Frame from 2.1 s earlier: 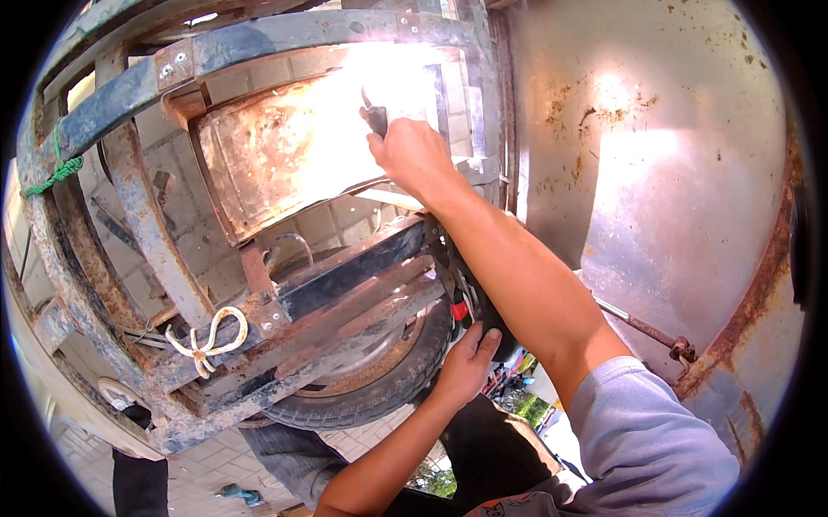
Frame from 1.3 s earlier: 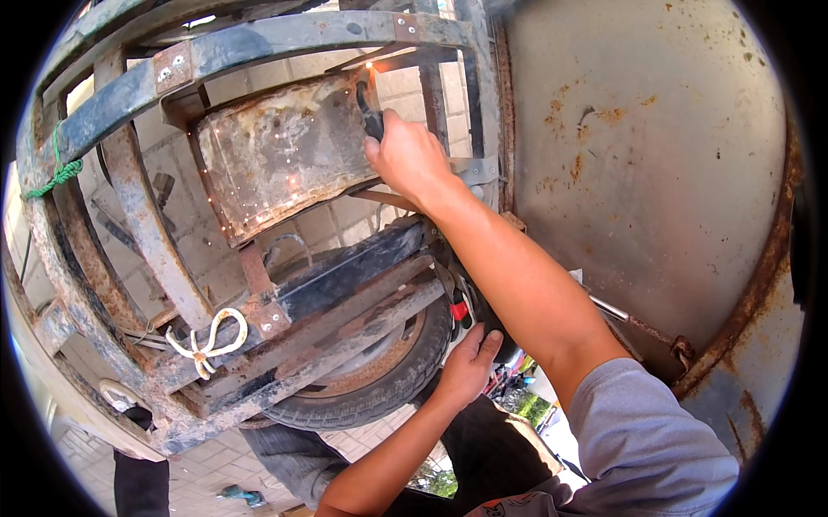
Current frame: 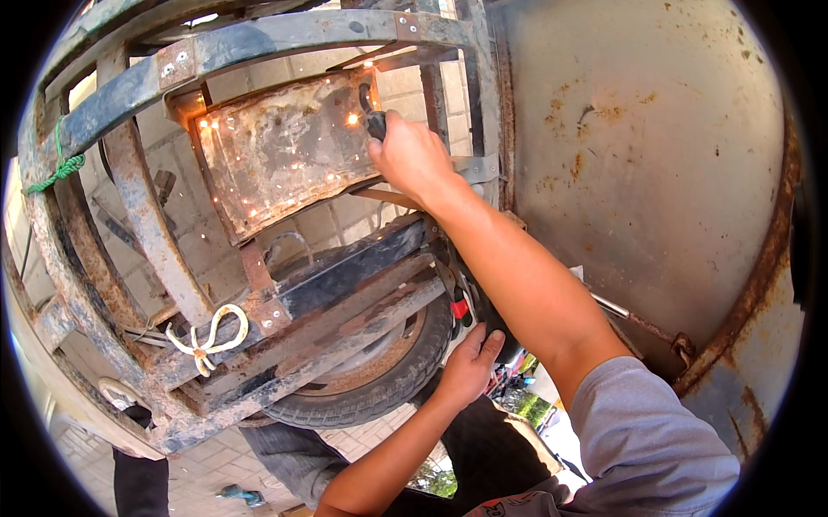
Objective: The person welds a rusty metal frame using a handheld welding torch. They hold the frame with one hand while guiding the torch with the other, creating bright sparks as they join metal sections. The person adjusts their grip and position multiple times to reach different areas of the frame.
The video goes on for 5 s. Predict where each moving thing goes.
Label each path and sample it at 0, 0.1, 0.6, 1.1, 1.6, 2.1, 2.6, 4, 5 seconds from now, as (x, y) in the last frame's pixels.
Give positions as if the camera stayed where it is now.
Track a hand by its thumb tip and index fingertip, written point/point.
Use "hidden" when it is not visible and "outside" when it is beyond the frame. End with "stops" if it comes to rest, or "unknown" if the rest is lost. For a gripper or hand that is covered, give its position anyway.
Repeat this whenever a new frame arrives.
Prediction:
welding torch with black rubber sleeve: (376, 125) (377, 123) (377, 121) (375, 120) (388, 122) (374, 215) (355, 209) (299, 195) (300, 197)
left hand: (497, 334)/(492, 325) (495, 333)/(493, 324) (493, 332)/(489, 321) (495, 331)/(492, 319) (502, 340)/(491, 334) (468, 383)/(463, 364) (432, 418)/(436, 402) (188, 107)/(172, 107) (197, 110)/(178, 113)
right hand: (378, 142)/(394, 135) (379, 140)/(394, 133) (378, 139)/(394, 131) (374, 135)/(392, 127) (374, 137)/(394, 135) (347, 208)/(340, 218) (345, 134)/(316, 166) (298, 133)/(271, 156) (298, 136)/(270, 154)

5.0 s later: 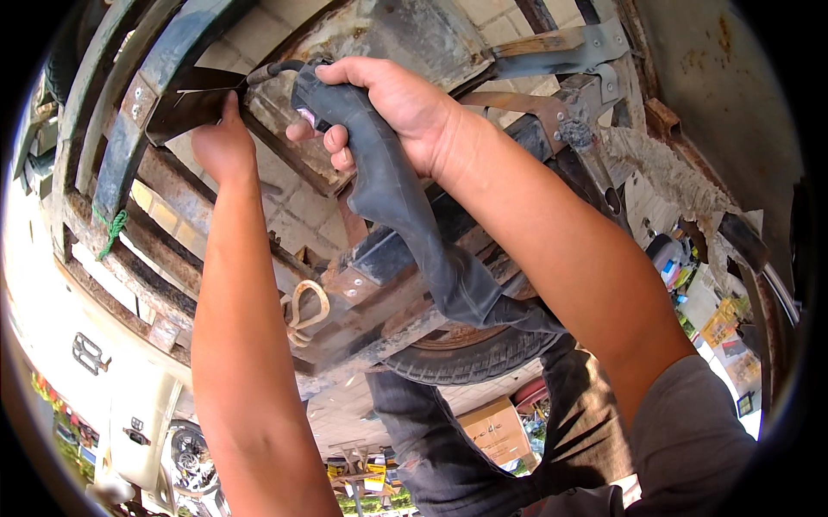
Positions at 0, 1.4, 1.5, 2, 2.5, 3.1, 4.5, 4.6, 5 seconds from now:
welding torch with black rubber sleeve: (362, 136) (357, 136) (355, 137) (355, 142) (350, 143) (350, 145) (346, 153) (351, 149) (355, 144)
left hand: (235, 92)/(222, 102) (211, 86)/(194, 86) stops
right hand: (326, 71)/(306, 104) (316, 70)/(301, 99) (315, 72)/(299, 99) (310, 77)/(297, 108) (308, 78)/(293, 109) (301, 80)/(296, 112) (298, 84)/(294, 119) (305, 78)/(296, 116) (315, 65)/(292, 107)

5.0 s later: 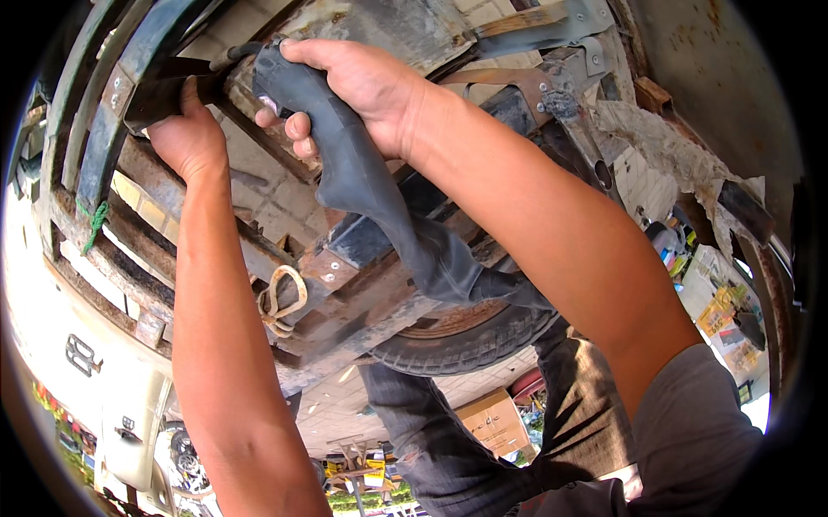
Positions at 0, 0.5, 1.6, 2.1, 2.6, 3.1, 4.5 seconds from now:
welding torch with black rubber sleeve: (330, 124) (325, 121) (360, 215) (320, 320) (344, 284) (338, 263) (334, 110)
metal ground clamp with red grip: (590, 151) (590, 151) (590, 151) (580, 170) (572, 170) (568, 170) (554, 126)
left hand: (190, 74)/(176, 73) (187, 77)/(176, 74) (510, 305)/(489, 270) (624, 223)/(576, 212) (607, 207)/(585, 210) (613, 215)/(584, 217) (188, 74)/(176, 83)
right hand: (288, 46)/(266, 90) (286, 48)/(268, 92) (292, 107)/(319, 192) (309, 372)/(372, 329) (327, 340)/(387, 303) (315, 321)/(346, 275) (287, 47)/(272, 85)

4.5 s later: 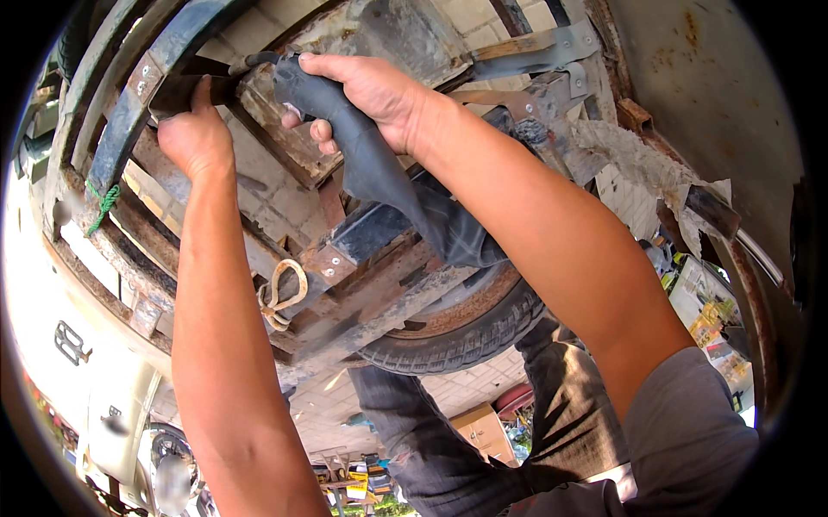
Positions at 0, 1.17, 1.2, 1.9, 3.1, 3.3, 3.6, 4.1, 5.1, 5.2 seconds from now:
welding torch with black rubber sleeve: (343, 120) (338, 126) (338, 126) (430, 60) (373, 11) (378, 10) (382, 7) (395, 83) (342, 125) (343, 125)
right hand: (305, 59)/(288, 93) (295, 63)/(286, 93) (295, 63)/(286, 93) outside/(416, 16) (371, 33)/(398, 26) (378, 33)/(403, 25) (380, 31)/(404, 28) (361, 43)/(376, 63) (299, 65)/(286, 93) (298, 65)/(286, 93)

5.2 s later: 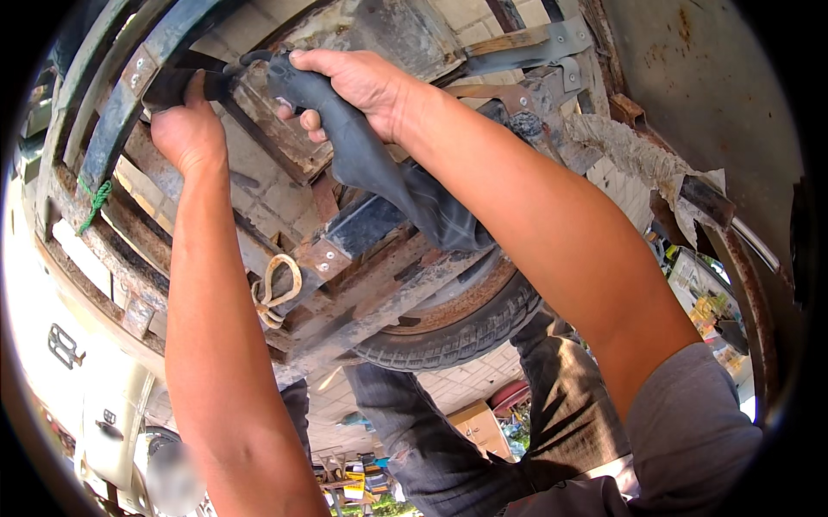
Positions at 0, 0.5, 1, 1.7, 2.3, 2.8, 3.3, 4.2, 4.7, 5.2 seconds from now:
welding torch with black rubber sleeve: (336, 119) (337, 119) (335, 119) (337, 118) (351, 136) (335, 154) (337, 164) (298, 169) (287, 190) (268, 178)
left hand: (199, 68)/(186, 72) (199, 70)/(184, 70) (199, 69)/(184, 71) (197, 71)/(184, 73) (188, 87)/(177, 93) (288, 384)/(284, 359) (397, 413)/(395, 398) (391, 425)/(389, 414) stops
right hand: (292, 58)/(279, 86) (298, 59)/(286, 87) (294, 59)/(283, 88) (302, 59)/(286, 90) (306, 86)/(302, 118) (292, 114)/(299, 140) (293, 123)/(310, 136) (258, 206)/(287, 134) (254, 229)/(277, 151) (230, 209)/(247, 143)

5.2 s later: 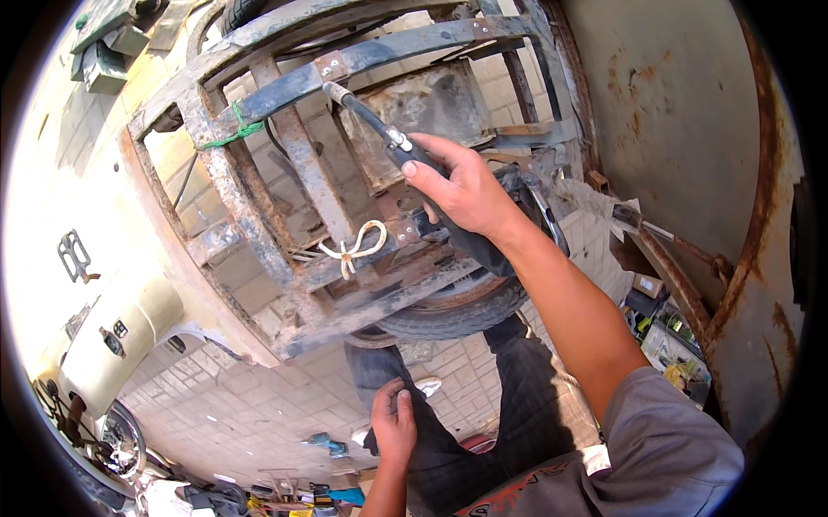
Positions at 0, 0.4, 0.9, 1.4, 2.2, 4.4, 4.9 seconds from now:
welding torch with black rubber sleeve: (420, 164) (452, 180) (423, 168) (454, 221) (435, 379) (636, 378) (589, 384)
left hand: (403, 393)/(400, 386) (401, 397)/(398, 388) (397, 400)/(394, 393) (457, 365)/(446, 346) (541, 444)/(536, 415) unknown
right hand: (407, 168)/(402, 145) (441, 181)/(436, 153) (408, 173)/(405, 149) (445, 231)/(448, 191) (543, 405)/(534, 389) (623, 403)/(630, 400) (577, 413)/(589, 403)

